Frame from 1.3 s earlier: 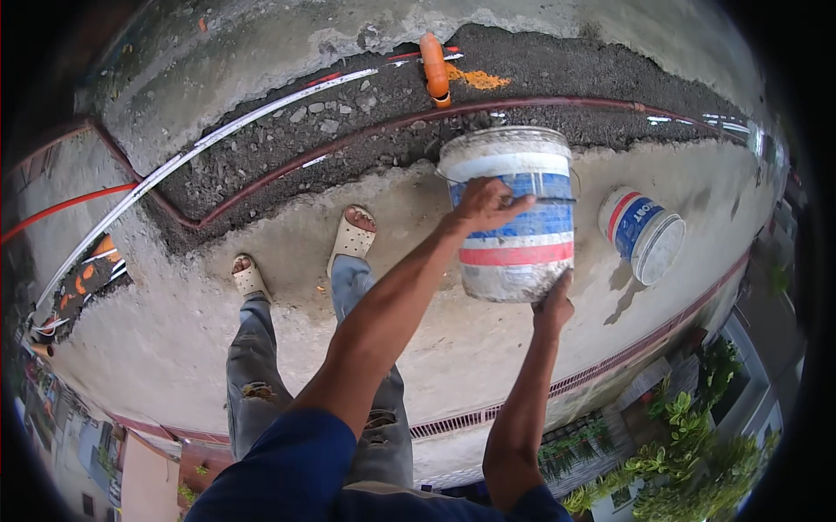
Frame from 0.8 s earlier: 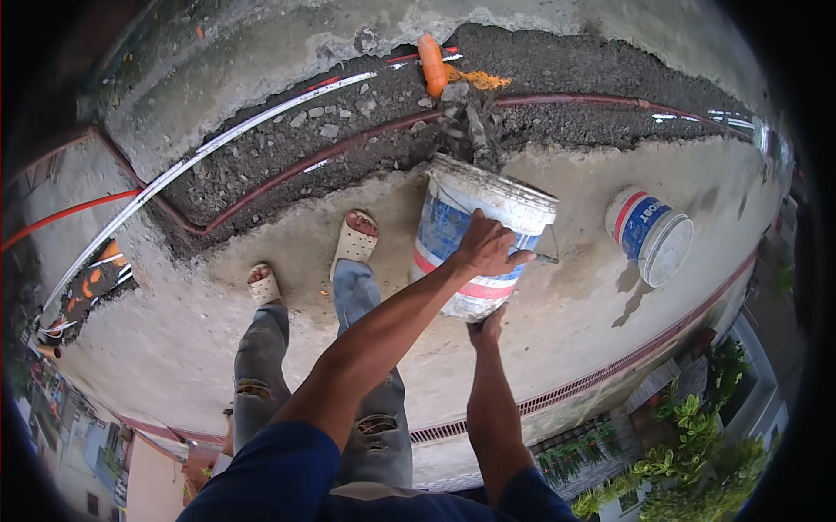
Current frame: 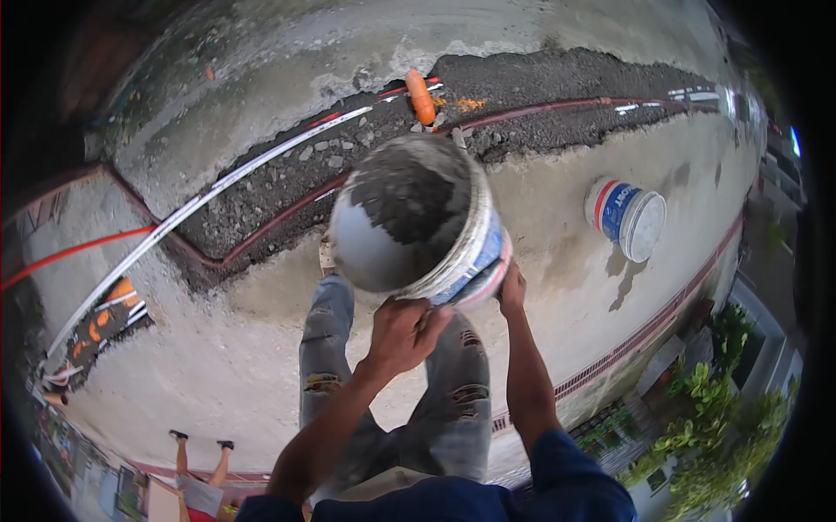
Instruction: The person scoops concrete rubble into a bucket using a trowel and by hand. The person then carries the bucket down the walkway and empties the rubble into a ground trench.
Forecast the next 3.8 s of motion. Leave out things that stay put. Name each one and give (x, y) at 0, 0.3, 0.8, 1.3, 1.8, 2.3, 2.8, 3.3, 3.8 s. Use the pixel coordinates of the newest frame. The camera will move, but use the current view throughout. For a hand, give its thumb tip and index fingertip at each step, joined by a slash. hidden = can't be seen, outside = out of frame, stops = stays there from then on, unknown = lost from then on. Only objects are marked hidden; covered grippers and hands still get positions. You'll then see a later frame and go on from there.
white bucket with blue and red bands and wire handle: (421, 222) (349, 229) (342, 242) (376, 227) (367, 234) (378, 230) (461, 229) (562, 182) (371, 211)
large flat grey concrete chunk: (458, 137) (458, 137) (468, 133) (468, 99) (439, 87) (440, 88) (442, 98) (442, 98) hidden
left hand: (445, 307)/(424, 319) (359, 326)/(358, 352) (277, 367)/(323, 373) (320, 350)/(369, 356) (331, 363)/(377, 362) (354, 355)/(398, 356) (540, 295)/(542, 326) (567, 191)/(566, 214) (357, 211)/(376, 221)
right hand: (514, 257)/(501, 257) (420, 188)/(417, 204) (448, 161)/(470, 146) (467, 117)/(475, 93) (439, 100)/(451, 74) (440, 96)/(454, 78) (491, 206)/(488, 211) (631, 181)/(644, 192) (429, 192)/(457, 179)

